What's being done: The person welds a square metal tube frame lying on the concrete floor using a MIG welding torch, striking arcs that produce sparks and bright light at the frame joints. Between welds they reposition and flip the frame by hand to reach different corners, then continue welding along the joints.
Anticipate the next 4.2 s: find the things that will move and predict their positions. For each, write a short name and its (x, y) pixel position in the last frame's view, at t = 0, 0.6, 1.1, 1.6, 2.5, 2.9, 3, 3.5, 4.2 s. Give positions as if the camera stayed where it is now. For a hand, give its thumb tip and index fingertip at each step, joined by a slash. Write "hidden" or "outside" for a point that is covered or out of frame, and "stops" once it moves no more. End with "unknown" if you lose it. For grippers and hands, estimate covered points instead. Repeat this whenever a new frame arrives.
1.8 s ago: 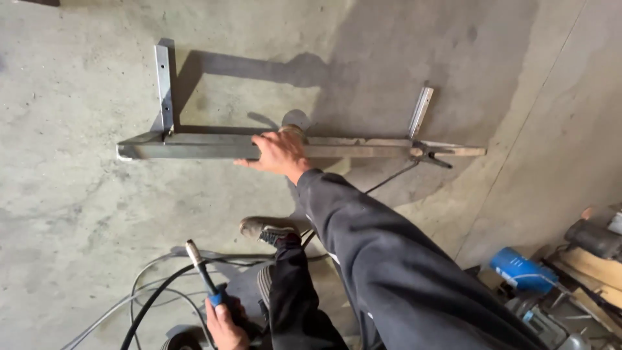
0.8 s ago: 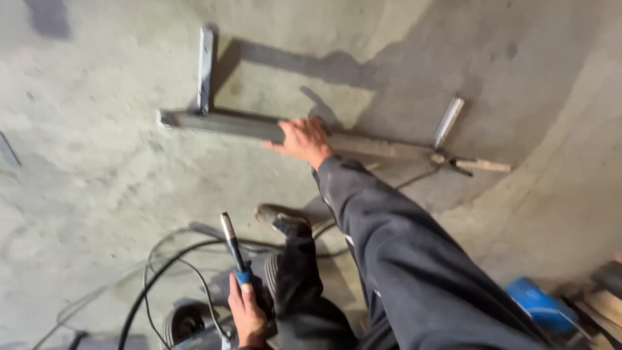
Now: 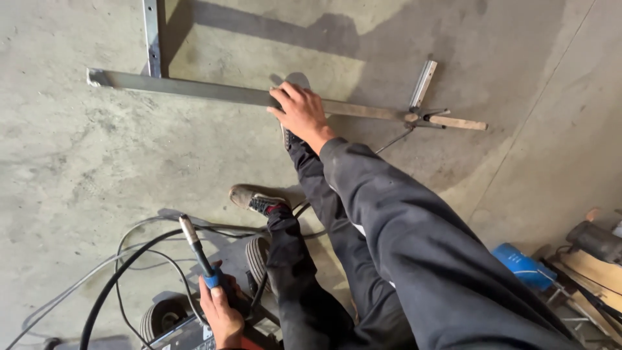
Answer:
square steel tube frame: (287, 100) (289, 107) (286, 111) (297, 109) (297, 112) (289, 104) (292, 113) stops
MIG welding torch with blue handle: (212, 279) (210, 272) (173, 213) (241, 115) (250, 105) (247, 98) (246, 115) (189, 256) (193, 261)
left hand: (215, 288)/(219, 266) (210, 278)/(214, 258) (204, 205)/(181, 188) (257, 129)/(243, 91) (261, 120)/(248, 103) (261, 123)/(245, 100) (257, 129)/(241, 97) (213, 252)/(202, 232) (213, 258)/(204, 240)
right hand: (268, 112)/(271, 96) (273, 115)/(283, 95) (288, 122)/(289, 104) (301, 124)/(303, 108) (299, 127)/(306, 111) (301, 129)/(302, 109) (297, 123)/(301, 106) (282, 122)/(292, 92) (285, 119)/(297, 100)

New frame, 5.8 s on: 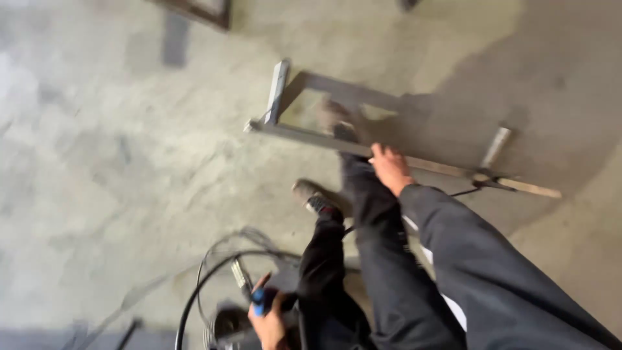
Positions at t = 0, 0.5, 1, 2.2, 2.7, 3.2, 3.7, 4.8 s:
square steel tube frame: (379, 156) (385, 152) (387, 160) (374, 156) (379, 149) (391, 156) (393, 155) (381, 142)
MIG welding torch with blue handle: (259, 299) (249, 296) (240, 294) (257, 186) (257, 154) (259, 151) (257, 152) (251, 126)
right hand: (371, 160)/(376, 148) (377, 159)/(382, 141) (380, 169)/(377, 155) (297, 149)/(313, 130) (304, 139)/(321, 135) (340, 148)/(350, 158) (339, 149)/(348, 157) (333, 122)/(346, 135)

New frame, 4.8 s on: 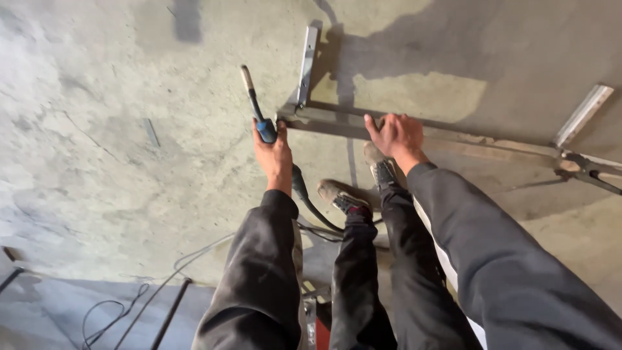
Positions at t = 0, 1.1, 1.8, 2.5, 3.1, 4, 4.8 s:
square steel tube frame: (428, 141) (418, 135) (363, 127) (398, 136) (413, 133) (418, 132) (398, 113)
MIG welding torch with blue handle: (265, 129) (291, 268) (288, 168) (270, 246) (292, 243) (302, 242) (297, 221)
left hand: (282, 122)/(254, 118) (298, 277)/(287, 238) (291, 172)/(289, 169) (270, 251)/(277, 233) (296, 250)/(298, 228) (301, 242)/(306, 226) (299, 224)/(303, 220)
right hand: (365, 116)/(381, 128) (362, 108)/(377, 118) (344, 126)/(355, 100) (397, 145)/(402, 125) (399, 144)/(404, 123) (393, 146)/(396, 121) (399, 125)/(406, 106)

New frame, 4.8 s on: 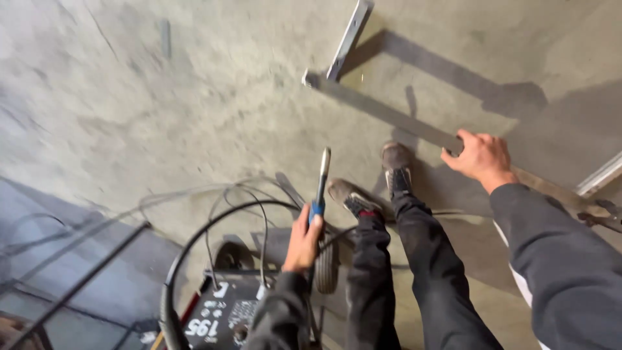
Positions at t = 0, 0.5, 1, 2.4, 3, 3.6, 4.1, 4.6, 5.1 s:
square steel tube frame: (452, 144) (436, 133) (379, 113) stops
MIG welding torch with blue handle: (317, 212) (302, 147) (316, 154) (318, 173) (327, 174) (315, 173) (317, 164) (312, 163) (309, 162)
left hand: (321, 215)/(321, 214) (303, 145)/(301, 147) (320, 157)/(315, 151) (321, 177)/(315, 173) (332, 178)/(320, 173) (315, 176)/(319, 179) (316, 165)/(322, 169) (311, 164)/(316, 167) (308, 161)/(312, 172)
right hand: (445, 156)/(458, 140) (451, 155)/(473, 145) (415, 205)/(409, 186) (335, 140)/(322, 144) (336, 139)/(325, 146) (329, 148)/(325, 154) (322, 137)/(320, 143) (323, 134)/(320, 141) (324, 131)/(321, 141)

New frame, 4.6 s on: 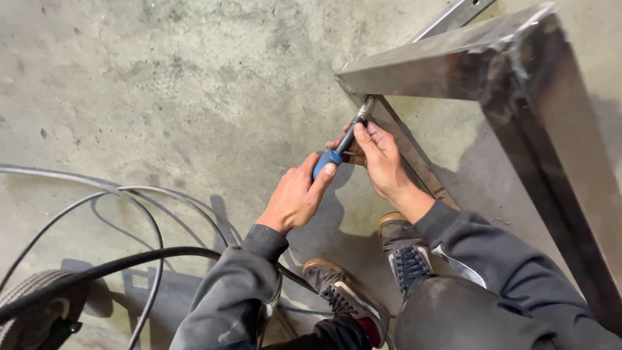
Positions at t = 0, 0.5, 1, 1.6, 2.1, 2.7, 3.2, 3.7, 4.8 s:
MIG welding torch with blue handle: (328, 162) (331, 161) (333, 161) (332, 161) (333, 161) (337, 160) (343, 163) (344, 165) (345, 157)
left hand: (332, 166)/(325, 169) (338, 162)/(322, 176) (340, 162)/(323, 176) (337, 163)/(323, 175) (339, 162)/(326, 174) (342, 162)/(325, 170) (351, 166)/(330, 176) (353, 170)/(333, 167) (354, 160)/(333, 171)
right hand: (360, 127)/(345, 132) (366, 124)/(348, 133) (367, 122)/(350, 132) (366, 122)/(350, 129) (369, 120)/(351, 129) (371, 117)/(353, 128) (381, 125)/(361, 132) (386, 125)/(364, 130) (379, 117)/(357, 125)

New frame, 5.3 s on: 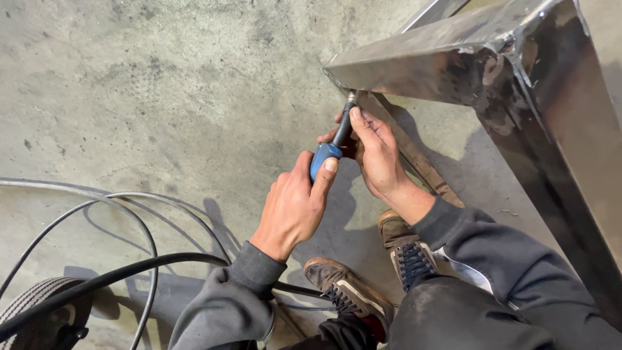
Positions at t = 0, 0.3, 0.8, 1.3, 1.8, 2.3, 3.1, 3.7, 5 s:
MIG welding torch with blue handle: (326, 159) (324, 159) (324, 159) (324, 160) (323, 158) (323, 161) (321, 162) (333, 163) (321, 148)
left hand: (334, 162)/(316, 173) (333, 161)/(316, 173) (331, 162)/(314, 174) (331, 165)/(312, 172) (330, 161)/(313, 174) (331, 165)/(314, 173) (328, 167)/(313, 166) (344, 173)/(318, 157) (321, 144)/(314, 177)

